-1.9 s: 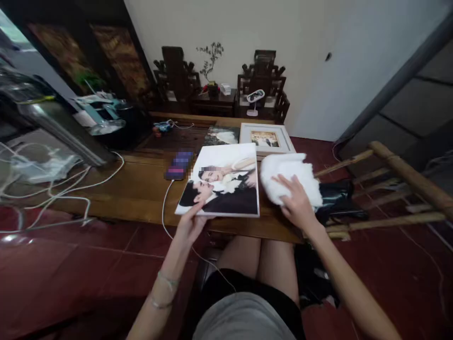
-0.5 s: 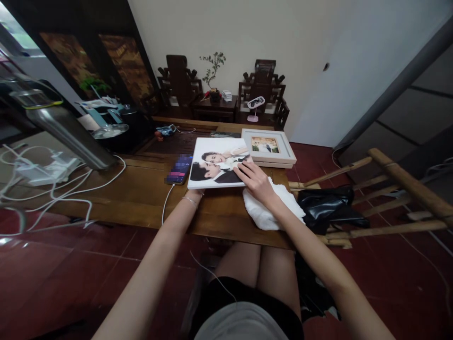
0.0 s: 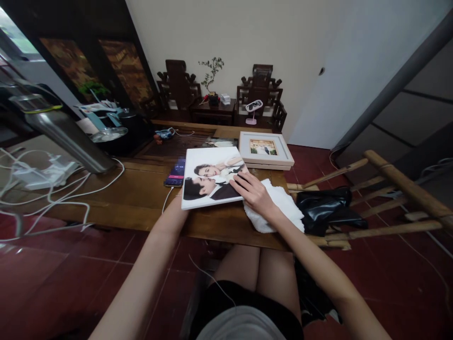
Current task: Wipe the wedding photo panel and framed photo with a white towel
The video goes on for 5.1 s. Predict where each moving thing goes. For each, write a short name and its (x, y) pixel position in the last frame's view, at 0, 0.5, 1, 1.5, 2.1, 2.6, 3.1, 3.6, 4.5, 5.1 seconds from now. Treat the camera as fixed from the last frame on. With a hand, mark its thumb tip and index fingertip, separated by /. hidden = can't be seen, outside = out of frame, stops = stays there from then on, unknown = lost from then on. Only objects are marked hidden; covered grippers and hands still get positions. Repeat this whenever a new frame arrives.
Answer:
white wedding photo panel of a couple: (215, 176) (219, 157) (213, 144) (210, 150) (217, 151) stops
dark photo panel of a bride: hidden (184, 163) (198, 201) (211, 210) (212, 208) (212, 208) (213, 208) (212, 208) stops
white towel: (273, 207) (273, 207) (273, 207) (273, 207) (273, 207) (273, 207) (273, 207) (273, 207) (271, 208) (280, 197)
right hand: (244, 189)/(229, 183) (261, 178)/(240, 165) (246, 163)/(228, 150) (229, 162)/(218, 154) (227, 162)/(224, 154) (227, 167)/(224, 162) (225, 167)/(224, 162) (229, 158)/(227, 151) (275, 199)/(272, 191) (282, 205)/(280, 204)

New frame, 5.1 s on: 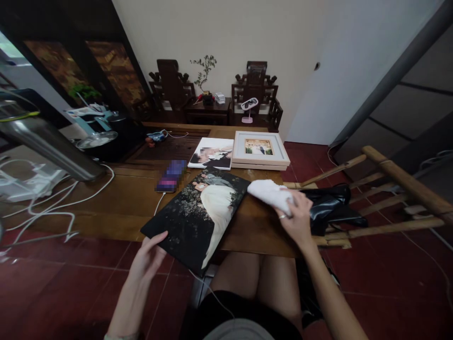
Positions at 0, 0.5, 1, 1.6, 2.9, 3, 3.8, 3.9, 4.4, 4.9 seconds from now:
dark photo panel of a bride: (202, 216) (229, 212) (234, 203) (241, 202) stops
white towel: (276, 198) (308, 187) (272, 201) (274, 183) (274, 185) (277, 201) (270, 182) (271, 189) (275, 206) (269, 183)
left hand: (167, 230)/(166, 224) (197, 209)/(198, 203) (212, 187)/(211, 188) (213, 193)/(207, 184) (215, 203)/(216, 191) (215, 203)/(217, 191) (213, 201)/(217, 190) stops
right hand: (277, 207)/(276, 206) (308, 181)/(316, 188) (273, 219)/(264, 222) (273, 189)/(261, 185) (274, 199)/(263, 193) (279, 223)/(264, 219) (265, 194)/(257, 190) (268, 206)/(258, 201) (271, 222)/(264, 221) (266, 195)/(259, 193)

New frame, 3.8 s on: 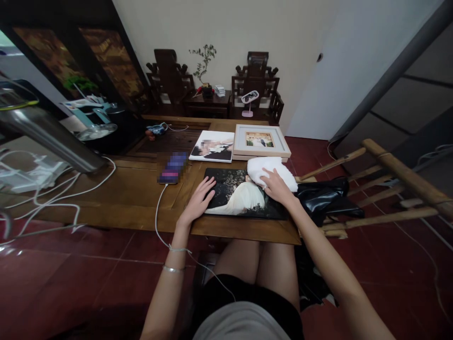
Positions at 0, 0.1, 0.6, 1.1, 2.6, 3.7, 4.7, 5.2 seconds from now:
white towel: (271, 175) (272, 181) (275, 197) (270, 175) (272, 215) (252, 202) (245, 201) (241, 180)
right hand: (266, 186)/(258, 182) (268, 197)/(259, 192) (272, 212)/(265, 211) (267, 186)/(260, 185) (272, 240)/(261, 236) (246, 221)/(237, 216) (242, 224)/(233, 220) (229, 193)/(222, 187)

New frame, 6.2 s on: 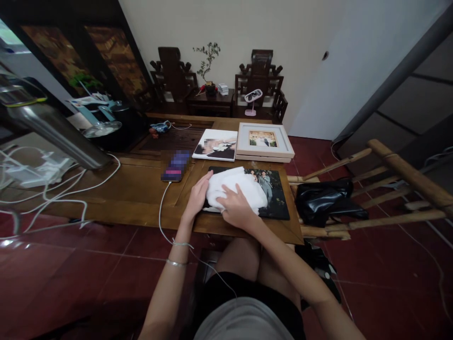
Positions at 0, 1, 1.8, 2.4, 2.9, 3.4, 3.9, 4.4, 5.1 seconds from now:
white towel: (235, 191) (227, 168) (277, 210) (275, 170) (282, 211) (273, 172) (278, 199) (270, 182) (262, 212)
left hand: (209, 180)/(215, 173) (217, 187)/(221, 180) (217, 187)/(219, 177) stops
right hand: (223, 208)/(217, 203) (216, 172)/(216, 172) (274, 229)/(271, 231) (265, 172)/(265, 175) (278, 231)/(275, 235) (262, 177)/(263, 180) (272, 217)/(269, 219) (259, 190)/(259, 192) (257, 234)/(249, 234)

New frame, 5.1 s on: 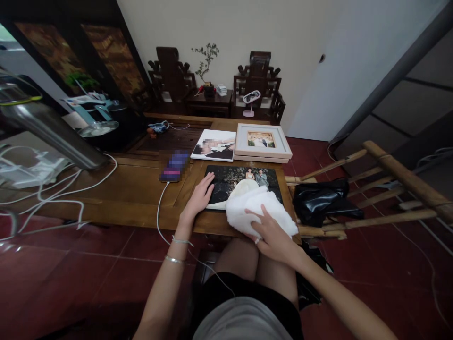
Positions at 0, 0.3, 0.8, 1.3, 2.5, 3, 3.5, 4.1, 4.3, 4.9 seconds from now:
white towel: (260, 212) (254, 190) (251, 172) (250, 200) (251, 182) (230, 194) (250, 174) (250, 170) (272, 175) (272, 188)
left hand: (214, 185)/(217, 176) (214, 186)/(216, 175) (213, 185)/(216, 176) (213, 185)/(216, 176) (213, 185)/(216, 176) (205, 181)/(210, 170) (213, 185)/(216, 176) stops
right hand: (254, 234)/(247, 234) (243, 202)/(242, 203) (238, 178)/(238, 179) (241, 217)/(236, 216) (240, 192)/(237, 191) (223, 215)/(214, 211) (236, 177)/(237, 178) (239, 169)/(239, 169) (262, 180)/(261, 184) (263, 197)/(263, 198)

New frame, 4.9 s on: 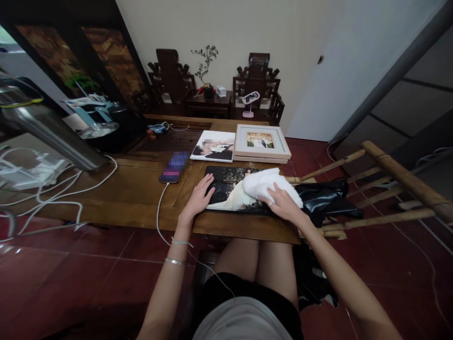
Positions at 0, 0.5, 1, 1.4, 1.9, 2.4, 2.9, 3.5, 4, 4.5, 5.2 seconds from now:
white towel: (272, 188) (273, 172) (277, 212) (269, 172) (270, 203) (262, 176) (261, 192) (252, 176) (253, 207) (251, 170) (253, 197)
right hand: (263, 198)/(263, 199) (264, 172)/(263, 176) (270, 227)/(269, 229) (258, 175)/(259, 178) (265, 226)/(256, 223) (248, 184)/(248, 183) (253, 210)/(248, 209) (244, 190)/(236, 183) (251, 233)/(239, 228) (244, 184)/(235, 177) (254, 221)/(237, 216)

